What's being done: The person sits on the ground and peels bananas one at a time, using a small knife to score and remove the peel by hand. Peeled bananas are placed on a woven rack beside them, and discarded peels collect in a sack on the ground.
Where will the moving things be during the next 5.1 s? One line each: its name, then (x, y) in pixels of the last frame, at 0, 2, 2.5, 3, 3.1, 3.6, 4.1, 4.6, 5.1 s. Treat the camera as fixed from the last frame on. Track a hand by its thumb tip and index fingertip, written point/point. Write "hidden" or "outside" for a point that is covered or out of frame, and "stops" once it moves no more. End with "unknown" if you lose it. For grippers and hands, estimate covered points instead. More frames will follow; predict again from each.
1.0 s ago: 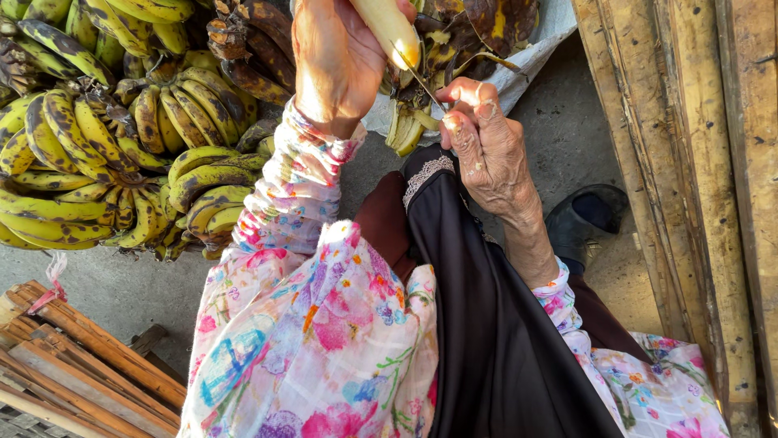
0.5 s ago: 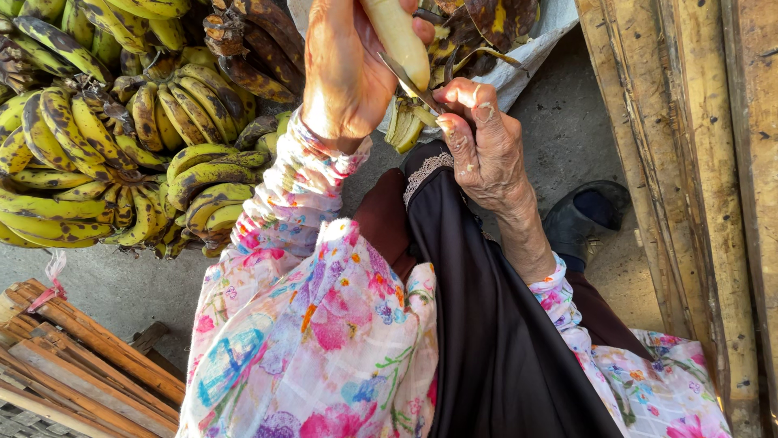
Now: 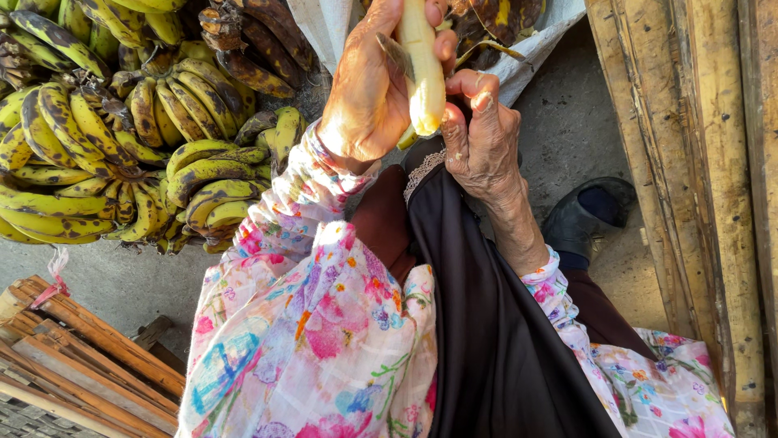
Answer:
small knife with dark handle: (405, 68) (515, 118) (511, 135) (461, 132) (490, 115) (489, 86) (483, 78) (516, 98) (532, 105)
ripe banana: hidden hidden hidden hidden (269, 31) (444, 77) (451, 90) (403, 47) (389, 32)
right hand: (440, 101)/(453, 80) (514, 102)/(478, 102) (522, 110)/(485, 115) (462, 139)/(435, 139) (474, 129)/(452, 118) (494, 112)/(509, 57) (499, 103)/(495, 70) (533, 108)/(504, 88) (497, 116)/(514, 62)

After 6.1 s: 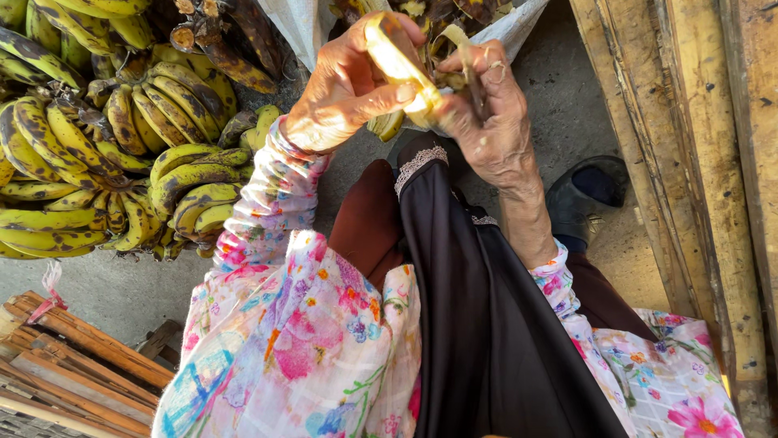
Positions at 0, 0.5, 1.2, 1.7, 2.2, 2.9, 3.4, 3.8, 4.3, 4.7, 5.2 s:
small knife with dark handle: (474, 89) (511, 90) (531, 77) (547, 59) (446, 37) (460, 40) (461, 37) (464, 35) (453, 53) (426, 86) (412, 86)
ripe banana: (401, 67) (416, 75) (397, 74) (338, 60) (348, 3) outside outside outside outside outside outside
brown banana peel: hidden (452, 56) (455, 69) (482, 52) outside stops
left hand: (416, 97)/(416, 43) (416, 124)/(424, 25) (391, 97)/(404, 24) (338, 54)/(359, 15) outside outside outside outside outside outside outside
right hand: (443, 102)/(451, 74) (468, 83)/(469, 71) (490, 65)/(489, 60) (492, 49)/(527, 18) (446, 52)/(432, 32) (480, 67)/(461, 22) (477, 69)/(469, 33) (475, 72)/(467, 29) (467, 89)/(462, 47) (443, 113)/(435, 79) (440, 119)/(435, 86)

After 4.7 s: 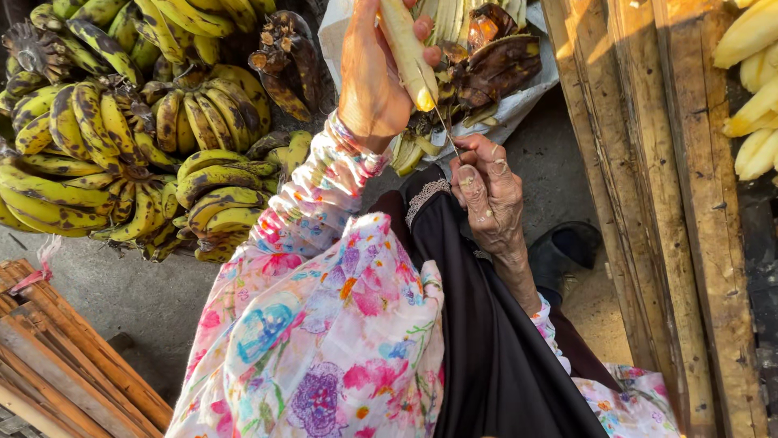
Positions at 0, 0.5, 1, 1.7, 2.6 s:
small knife with dark handle: (452, 144) (440, 142) (428, 115) (443, 51) hidden
ripe banana: (408, 51) (420, 68) (442, 104) (465, 133) hidden
left hand: outside (382, 3)/(409, 12) (420, 35)/(449, 44) (433, 61)/(469, 71) unknown
right hand: (463, 167)/(460, 140) (458, 172)/(458, 145) (458, 160)/(462, 142) (449, 139)/(477, 124) (474, 177)/(484, 171)

